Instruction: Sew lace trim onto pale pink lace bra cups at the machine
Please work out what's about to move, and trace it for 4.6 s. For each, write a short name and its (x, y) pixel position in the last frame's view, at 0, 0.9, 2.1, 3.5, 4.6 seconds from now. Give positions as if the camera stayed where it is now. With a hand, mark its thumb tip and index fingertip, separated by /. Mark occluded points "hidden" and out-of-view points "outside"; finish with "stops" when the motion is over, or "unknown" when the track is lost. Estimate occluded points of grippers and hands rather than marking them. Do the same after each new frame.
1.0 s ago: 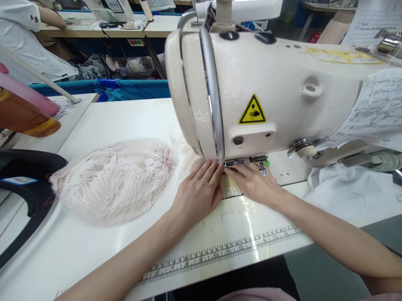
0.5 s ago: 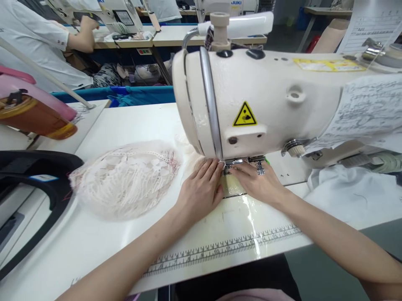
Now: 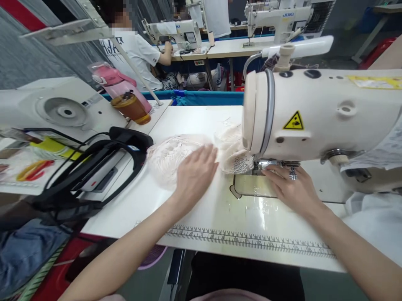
pale pink lace bra cup: (177, 159) (254, 210) (244, 187) (242, 171) (247, 174)
left hand: (218, 163)/(217, 148) (255, 205)/(258, 193) (251, 183)/(259, 169) (228, 180)/(229, 178) (242, 181)/(258, 174)
right hand: (275, 175)/(266, 171) (270, 183)/(259, 189) (271, 177)/(260, 174) (267, 186)/(257, 180) (263, 178)/(256, 185)

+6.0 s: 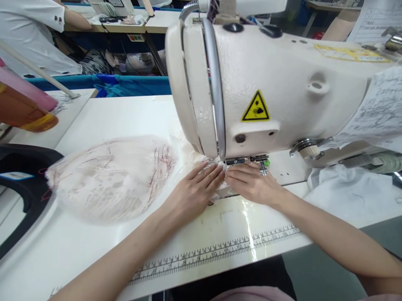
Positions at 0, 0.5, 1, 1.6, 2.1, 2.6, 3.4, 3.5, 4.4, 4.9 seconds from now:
left hand: (212, 188)/(227, 174) (205, 185)/(222, 171) (213, 187)/(219, 169) (218, 187)/(221, 168) (220, 186)/(224, 168) (219, 186)/(223, 181) (219, 189)/(216, 189) (221, 192)/(215, 192) (218, 195)/(226, 174) (213, 192)/(224, 169)
right hand: (235, 178)/(227, 181) (230, 181)/(220, 183) (232, 179)/(223, 181) (237, 175)/(231, 179) (238, 172)/(232, 172) (239, 173)/(227, 173) (231, 185)/(227, 191) (231, 188)/(226, 194) (225, 196)/(222, 198) (224, 196)/(222, 198)

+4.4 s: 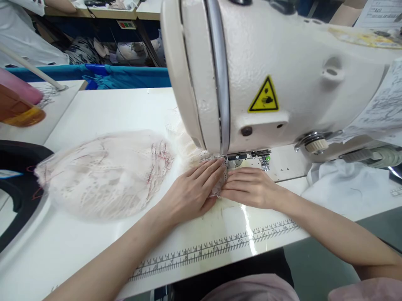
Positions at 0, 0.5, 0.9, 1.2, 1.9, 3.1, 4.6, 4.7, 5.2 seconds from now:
pale pink lace bra cup: (210, 169) (212, 169) (212, 168) (212, 168) (212, 168) (198, 158) (194, 153) stops
left hand: (218, 191)/(226, 170) (213, 189)/(224, 166) (215, 188)/(222, 164) (217, 186)/(223, 162) (221, 185)/(224, 162) (215, 177)/(219, 169) (218, 178)/(223, 161) stops
right hand: (226, 192)/(222, 195) (224, 192)/(222, 195) (228, 187)/(223, 191) (233, 183)/(226, 187) (242, 169)/(235, 175) (234, 173)/(225, 178) (234, 163)/(227, 163) (234, 163)/(227, 163) (230, 173)/(227, 168)

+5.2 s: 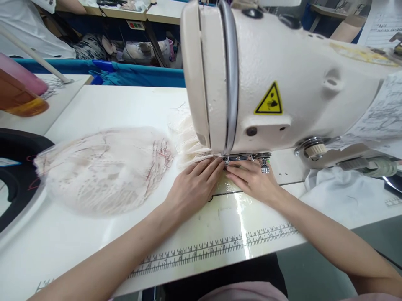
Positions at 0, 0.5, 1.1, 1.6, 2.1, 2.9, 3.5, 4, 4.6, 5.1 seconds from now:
pale pink lace bra cup: (195, 150) (193, 149) (194, 145) (192, 142) (196, 148) stops
pale pink lace bra cup: (106, 171) (106, 171) (106, 171) (106, 171) (112, 162) (124, 173) (116, 172) (55, 165) (103, 183) (107, 180)
left hand: (218, 177)/(223, 164) (219, 177)/(224, 164) (218, 177)/(222, 162) (218, 177)/(221, 162) (142, 179)/(134, 182) (115, 190)/(118, 190) (61, 174)/(70, 180) outside outside/(31, 163) (22, 225)/(4, 222)
right hand: (229, 174)/(226, 169) (229, 175)/(225, 168) (228, 174)/(225, 163) (234, 169)/(233, 165) (238, 171)/(236, 167) (240, 171)/(236, 168) (240, 171)/(238, 170) (239, 171)/(238, 170) (239, 172)/(239, 172) (238, 175)/(238, 174)

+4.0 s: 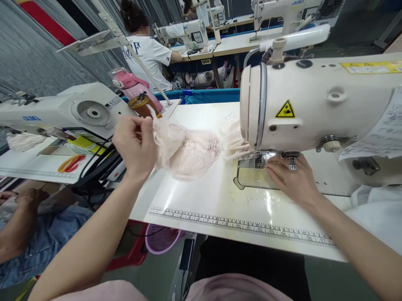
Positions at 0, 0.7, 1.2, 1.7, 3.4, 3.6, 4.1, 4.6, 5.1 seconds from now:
pale pink lace bra cup: (171, 144) (184, 159) (185, 158) (189, 155) hidden (245, 196) (240, 195) stops
left hand: (143, 118)/(146, 129) (159, 134)/(164, 142) (157, 169)/(152, 167) (178, 174)/(176, 166) unknown
right hand: (269, 167)/(269, 166) (269, 167)/(269, 168) (268, 170)/(269, 170) (268, 170)/(268, 168) (273, 207)/(267, 206) (356, 227)/(331, 212) (319, 192)/(307, 186) (342, 184)/(330, 183) outside

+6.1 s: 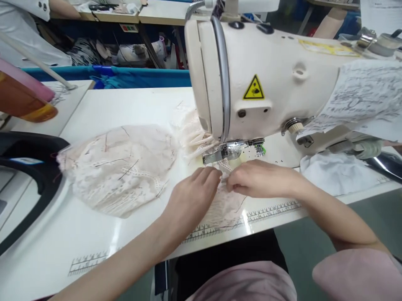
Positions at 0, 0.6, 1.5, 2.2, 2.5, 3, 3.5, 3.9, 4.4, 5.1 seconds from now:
pale pink lace bra cup: (220, 201) (226, 191) (219, 184) (219, 183) (220, 183) (219, 182) (220, 177) (218, 175) (222, 168) (219, 168)
left hand: (215, 178)/(219, 174) (227, 180)/(232, 165) (219, 177)/(226, 157) (219, 176)/(226, 156) (219, 176)/(226, 157) (219, 175)/(226, 156) (226, 182)/(229, 179) (216, 204)/(221, 202) (225, 173)/(217, 184) (222, 177)/(224, 181)
right hand: (237, 185)/(237, 195) (242, 163)/(230, 160) (241, 160)/(227, 154) (239, 160)/(227, 152) (238, 161)/(227, 153) (237, 161)/(227, 153) (243, 162)/(233, 170) (245, 175)/(237, 178) (242, 172)/(237, 176) (235, 176)/(230, 176)

